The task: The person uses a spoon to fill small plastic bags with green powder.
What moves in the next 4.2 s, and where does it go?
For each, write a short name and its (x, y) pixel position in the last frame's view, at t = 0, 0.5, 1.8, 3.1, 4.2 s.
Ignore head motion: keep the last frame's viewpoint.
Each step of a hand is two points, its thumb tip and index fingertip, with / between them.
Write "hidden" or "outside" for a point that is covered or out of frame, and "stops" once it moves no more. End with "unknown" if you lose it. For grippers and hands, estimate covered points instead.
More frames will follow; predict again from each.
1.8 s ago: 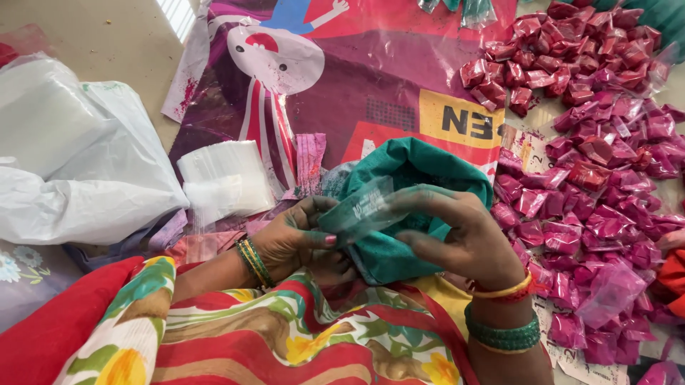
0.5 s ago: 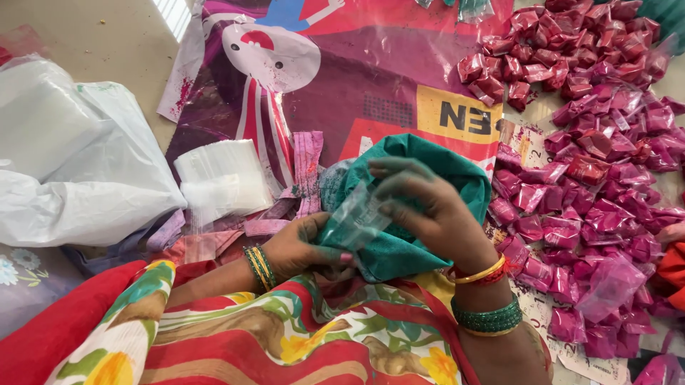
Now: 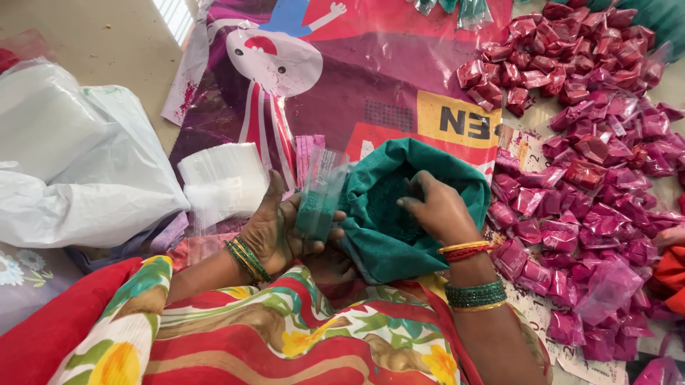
small clear plastic bag of green powder: (320, 198) (327, 205) (341, 223) (340, 224) hidden
left hand: (270, 172)/(330, 196) (314, 212)/(325, 211) (333, 260)/(340, 228) (325, 242)/(340, 214) (233, 195)/(200, 170)
right hand: (401, 202)/(415, 189) (399, 192)/(403, 188) (463, 158)/(467, 157) (359, 220)/(372, 215) (336, 199)/(334, 193)

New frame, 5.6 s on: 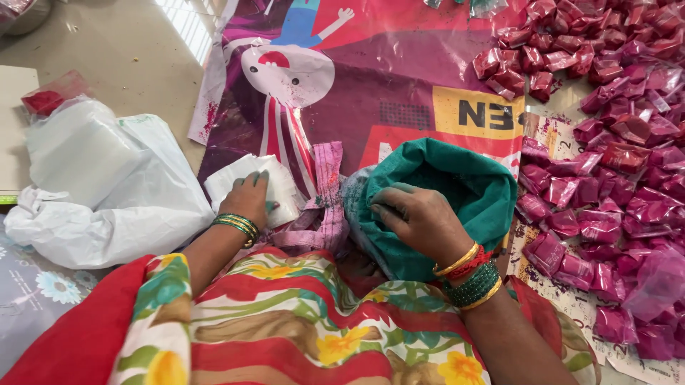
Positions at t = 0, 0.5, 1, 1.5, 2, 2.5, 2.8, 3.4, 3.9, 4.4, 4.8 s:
small clear plastic bag: hidden hidden (363, 222) (371, 240) (361, 243) (343, 281) (348, 263) (343, 233) (333, 239) (339, 244) (352, 232)
left hand: (276, 203)/(264, 176) (253, 188)/(254, 185) (347, 221)/(352, 211) (341, 215)/(342, 224) (348, 232)/(335, 230) (340, 236)/(336, 233) (341, 234)/(343, 216) (347, 277)/(342, 199) (340, 271)/(346, 208) (338, 288)/(359, 223) (347, 272)/(346, 192)
right hand: (374, 213)/(377, 204) (376, 211)/(379, 203) (375, 201)/(364, 195) (363, 223)/(367, 228) (362, 238)/(349, 218) (364, 262)/(361, 255) (362, 279)/(357, 259) (373, 266)/(359, 263) (352, 263)/(337, 249) (373, 271)/(344, 268) (355, 260)/(343, 250)

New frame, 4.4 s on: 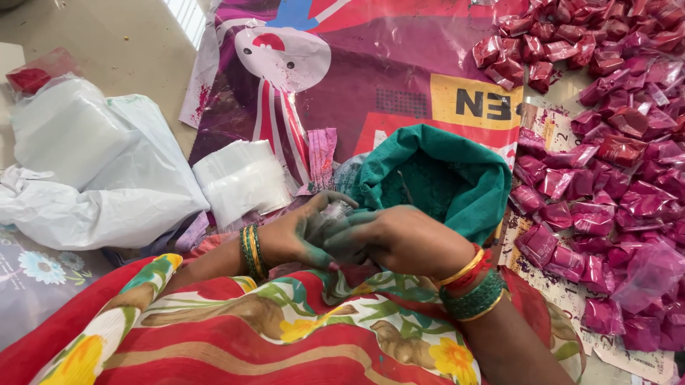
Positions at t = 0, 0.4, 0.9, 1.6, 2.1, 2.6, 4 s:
small clear plastic bag: (332, 222) (345, 210) (340, 221) (343, 208) (360, 200) (351, 210) (354, 216)
metal spoon: (406, 187) (406, 187) (406, 187) (406, 187) hidden hidden (436, 163)
left hand: (330, 266)/(352, 203) (339, 251)/(340, 169) (324, 235)/(337, 186) (343, 249)/(330, 176) (363, 244)/(348, 168) (356, 252)/(338, 182) (355, 261)/(345, 191)
right hand: (365, 250)/(335, 245) (347, 238)/(336, 228) (346, 247)/(337, 247) (439, 164)/(434, 162) (407, 174)/(415, 166) (410, 186)/(407, 169) (465, 141)/(458, 147)

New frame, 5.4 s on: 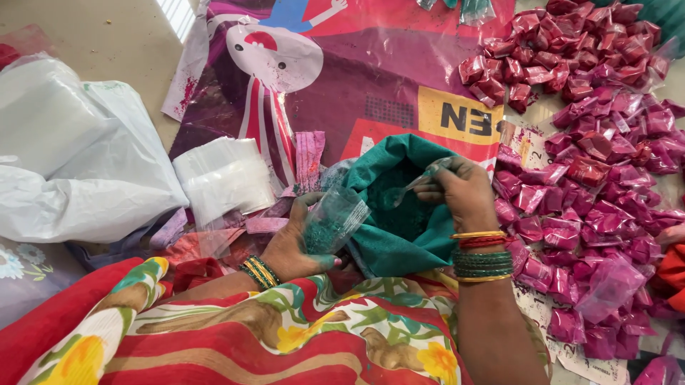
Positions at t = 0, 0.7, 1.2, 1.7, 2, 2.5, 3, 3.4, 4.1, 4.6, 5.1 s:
metal spoon: (420, 180) (389, 181) (422, 172) (413, 178) (412, 182) (427, 173) (367, 203) (416, 198) (415, 181) (424, 171) (415, 177)
right hand: (434, 165)/(431, 167) (409, 173)/(404, 172) (440, 160)/(437, 157) (413, 174)/(410, 178) (429, 168)/(425, 169) (457, 156)/(451, 160) (387, 212)/(379, 204) (432, 172)/(428, 175) (434, 166)/(430, 165) (452, 156)/(444, 157) (396, 208)/(386, 201)

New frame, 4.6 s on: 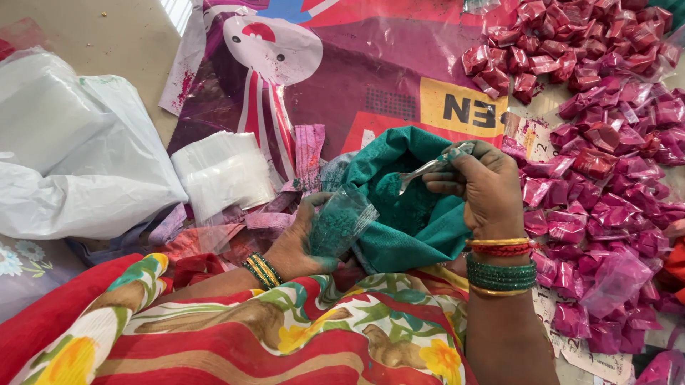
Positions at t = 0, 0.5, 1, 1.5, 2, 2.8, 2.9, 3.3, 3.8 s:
small clear plastic bag: (340, 222) (335, 218) (335, 219) (337, 220) (338, 222) (338, 222) (338, 221) (326, 217) (324, 214)
metal spoon: (427, 168) (417, 173) (409, 177) (425, 176) (436, 170) (435, 169) (431, 168) hidden hidden
left hand: (340, 267)/(333, 198) (340, 259)/(322, 186) (339, 261)/(323, 190) (339, 263)/(328, 194) (339, 265)/(329, 196) (338, 265)/(329, 196) (338, 265)/(330, 196) (337, 258)/(317, 182) (333, 255)/(308, 179)
right hand: (456, 153)/(447, 153) (399, 206)/(389, 199) (407, 176)/(405, 178) (449, 162)/(444, 160) (462, 154)/(458, 158) (471, 155)/(464, 157) (468, 155)/(459, 156) (373, 208)/(364, 200) (442, 179)/(440, 174)

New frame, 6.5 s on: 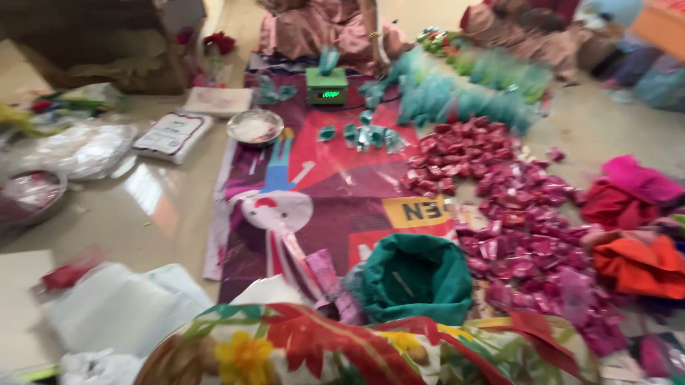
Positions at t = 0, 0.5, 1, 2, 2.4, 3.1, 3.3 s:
small clear plastic bag: hidden hidden (457, 243) (373, 153) hidden hidden hidden

